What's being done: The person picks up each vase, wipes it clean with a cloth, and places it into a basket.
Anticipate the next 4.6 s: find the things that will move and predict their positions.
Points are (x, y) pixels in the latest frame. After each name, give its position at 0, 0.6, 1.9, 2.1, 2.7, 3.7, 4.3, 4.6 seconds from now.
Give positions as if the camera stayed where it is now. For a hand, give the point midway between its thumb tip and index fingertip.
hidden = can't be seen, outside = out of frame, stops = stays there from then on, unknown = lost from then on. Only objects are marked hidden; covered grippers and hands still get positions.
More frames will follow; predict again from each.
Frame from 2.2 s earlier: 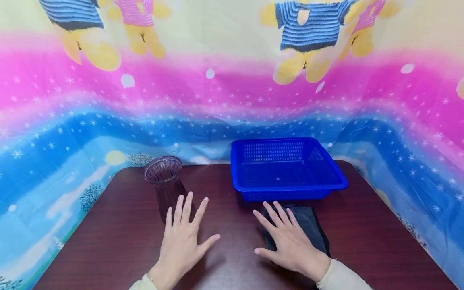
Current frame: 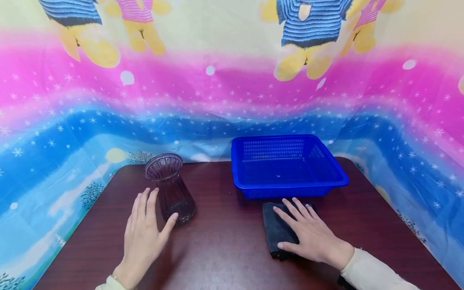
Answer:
dark gray cloth: (291, 229) (291, 229) (289, 228) (289, 228) (288, 226) (285, 223) stops
left hand: (168, 202) (161, 190) (172, 182) stops

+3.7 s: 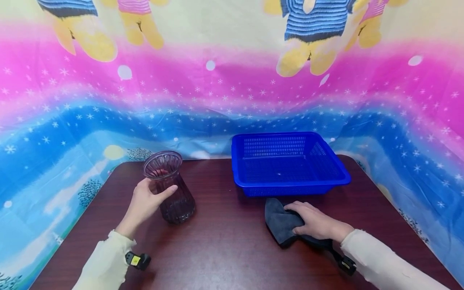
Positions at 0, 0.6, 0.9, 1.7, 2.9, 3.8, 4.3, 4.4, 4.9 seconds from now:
dark gray cloth: (287, 223) (288, 222) (287, 222) (287, 221) (275, 222) (258, 221) (245, 219) (242, 218) (230, 213)
right hand: (289, 222) (290, 221) (291, 220) (292, 219) (281, 220) (262, 223) (249, 221) (246, 220) (235, 215)

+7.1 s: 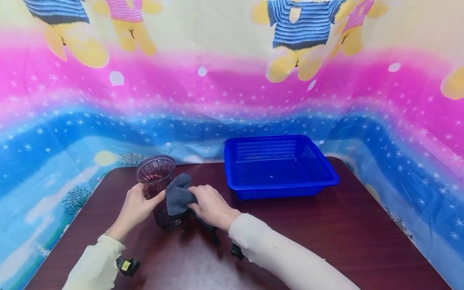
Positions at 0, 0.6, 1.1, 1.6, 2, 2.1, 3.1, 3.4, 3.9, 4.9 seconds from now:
dark gray cloth: (183, 197) (183, 199) (186, 204) (189, 213) (191, 217) (191, 217) (186, 196) (184, 196) (184, 198) (191, 217)
right hand: (188, 201) (187, 204) (192, 210) (197, 218) (198, 221) (198, 221) (191, 199) (190, 198) (190, 202) (200, 219)

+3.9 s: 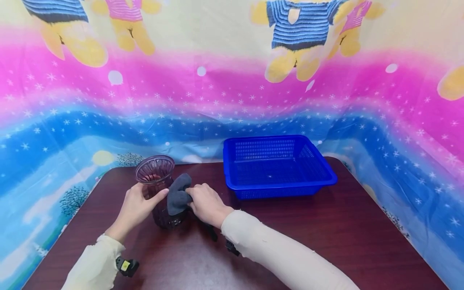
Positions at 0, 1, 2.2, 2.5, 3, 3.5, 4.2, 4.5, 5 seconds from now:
dark gray cloth: (183, 197) (190, 217) (185, 204) (183, 198) (183, 197) (185, 206) (190, 216) stops
right hand: (189, 201) (199, 218) (191, 208) (188, 201) (188, 201) (193, 210) (197, 219) stops

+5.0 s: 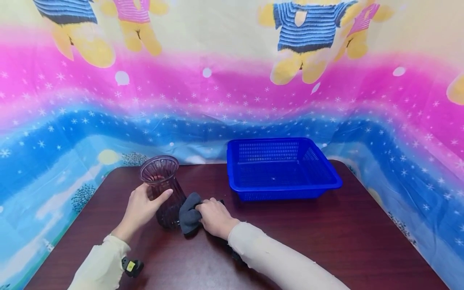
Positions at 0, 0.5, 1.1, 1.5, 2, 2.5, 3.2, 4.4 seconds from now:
dark gray cloth: (194, 216) (188, 203) (186, 196) (186, 197) (190, 207) (193, 214) (193, 213) (189, 201)
right hand: (200, 217) (195, 205) (193, 197) (193, 199) (200, 210) (202, 214) (201, 214) (196, 204)

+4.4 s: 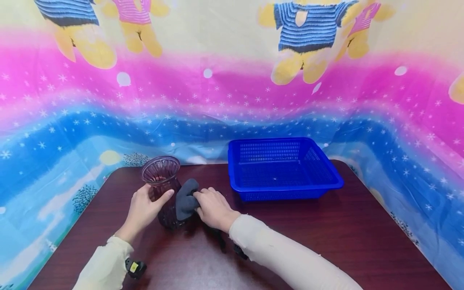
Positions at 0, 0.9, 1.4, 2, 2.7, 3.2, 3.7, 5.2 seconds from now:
dark gray cloth: (190, 201) (187, 193) (187, 195) (192, 206) (196, 213) stops
right hand: (197, 204) (193, 193) (194, 198) (200, 209) (203, 216) stops

